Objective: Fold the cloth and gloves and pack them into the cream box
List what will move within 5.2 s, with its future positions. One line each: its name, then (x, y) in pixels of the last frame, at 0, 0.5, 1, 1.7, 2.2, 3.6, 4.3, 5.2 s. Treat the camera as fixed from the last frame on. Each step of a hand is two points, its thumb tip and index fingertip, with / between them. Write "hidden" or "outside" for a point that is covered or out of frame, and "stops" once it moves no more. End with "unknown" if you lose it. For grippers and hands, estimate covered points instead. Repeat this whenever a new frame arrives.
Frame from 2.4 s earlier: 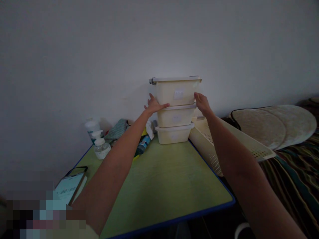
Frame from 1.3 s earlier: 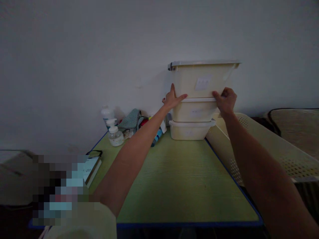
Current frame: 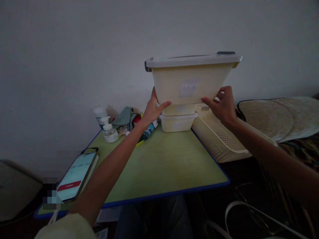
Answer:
cream plastic box: (189, 84) (184, 123) (178, 150) (175, 155) stops
white box lid with grey handle: (192, 60) (185, 95) (180, 126) (174, 134) stops
left hand: (171, 100)/(162, 84) (164, 133)/(155, 116) (162, 155)/(154, 141) (159, 160)/(152, 147) (159, 162)/(154, 149) (152, 131)/(151, 124) (152, 132)/(150, 124) (146, 133)/(147, 125)
right hand: (200, 97)/(214, 90) (196, 132)/(206, 115) (190, 154)/(198, 141) (185, 158)/(191, 147) (184, 159)/(191, 148) (193, 129)/(190, 124) (195, 127)/(190, 122) (196, 128)/(194, 124)

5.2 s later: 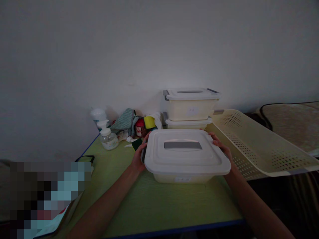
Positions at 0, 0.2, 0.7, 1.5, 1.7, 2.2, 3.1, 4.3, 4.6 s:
cream plastic box: (184, 177) (184, 176) (182, 158) stops
white box lid with grey handle: (184, 149) (184, 149) (184, 149) (184, 148) (184, 148) (185, 146) (199, 101) (193, 90) (192, 90)
left hand: (148, 143)/(150, 133) (148, 143)/(151, 133) (147, 143)/(148, 133) (155, 170)/(149, 148) (154, 169)/(149, 148) (155, 168)/(149, 147) (168, 121)/(161, 103) (176, 97)/(173, 95) (175, 95)/(171, 95)
right hand: (212, 140)/(210, 135) (212, 140)/(209, 135) (215, 138)/(212, 133) (222, 168)/(220, 148) (222, 169)/(220, 149) (225, 167)/(222, 147) (242, 120)/(245, 100) (219, 95)/(219, 90) (217, 96)/(220, 91)

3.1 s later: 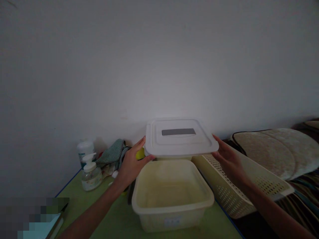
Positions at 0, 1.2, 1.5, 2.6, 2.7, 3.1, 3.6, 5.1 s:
white box lid with grey handle: (179, 135) (175, 123) stops
left hand: (154, 154)/(148, 137) (162, 129)/(160, 127) (161, 128)/(158, 127) (161, 128)/(158, 123) (162, 127)/(158, 123) (161, 128)/(157, 124) (161, 127)/(156, 123) (136, 184)/(131, 175)
right hand: (211, 150)/(211, 134) (196, 128)/(195, 123) (195, 128)/(196, 124) (197, 125)/(196, 125) (197, 125)/(196, 125) (197, 125)/(195, 125) (196, 125)/(196, 126) (210, 182)/(196, 173)

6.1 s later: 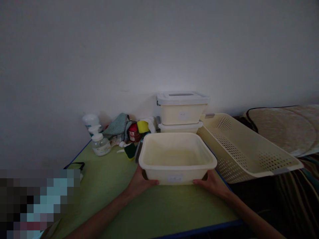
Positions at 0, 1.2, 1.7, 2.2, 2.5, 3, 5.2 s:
cream plastic box: (176, 158) (176, 157) (176, 156) (175, 156) (175, 155) (175, 155) (187, 150)
left hand: (157, 178)/(151, 159) (155, 178)/(148, 153) (154, 174)/(151, 153) (154, 173)/(152, 154) (154, 173)/(151, 154) (154, 174)/(151, 153) (168, 175)/(162, 156)
right hand: (194, 179)/(194, 162) (191, 186)/(196, 151) (190, 181)/(201, 150) (188, 177)/(178, 167) (187, 175)/(178, 166) (190, 176)/(177, 173) (209, 167)/(211, 156)

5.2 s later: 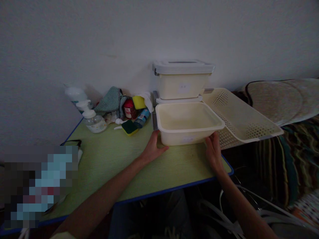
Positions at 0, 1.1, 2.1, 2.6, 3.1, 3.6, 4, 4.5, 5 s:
left hand: (168, 146)/(162, 130) (144, 138)/(139, 125) (130, 126)/(129, 121) (135, 130)/(133, 122) (136, 132)/(133, 121) (125, 111)/(115, 100) (126, 115)/(114, 103) (109, 104)/(109, 99) unknown
right hand: (206, 137)/(209, 127) (217, 139)/(224, 138) (135, 133)/(129, 125) (141, 132)/(136, 126) (140, 130)/(135, 125) (136, 130)/(132, 126) (134, 133)/(129, 128) stops

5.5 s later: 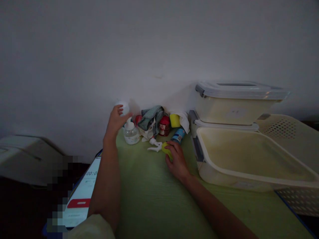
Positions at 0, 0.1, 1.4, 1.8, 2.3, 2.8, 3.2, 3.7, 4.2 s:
green and yellow sponge: (166, 149) (166, 149) (166, 148) (166, 148) (166, 148) (167, 149) (173, 151) (171, 152) (174, 155)
white bottle with teal label: (123, 110) (123, 110) (123, 110) (125, 113) (130, 104) (142, 119) (160, 142) (162, 155) (162, 154)
left hand: (131, 113)/(124, 106) (135, 122)/(127, 112) (129, 104)/(113, 88) (131, 108)/(118, 99) (135, 99)/(120, 84) unknown
right hand: (168, 154)/(163, 149) (168, 154)/(163, 149) (168, 154)/(163, 148) (168, 154)/(162, 148) (167, 155)/(162, 148) (169, 152)/(167, 142) (178, 145)/(173, 140) (176, 146)/(171, 142) (176, 148)/(170, 142)

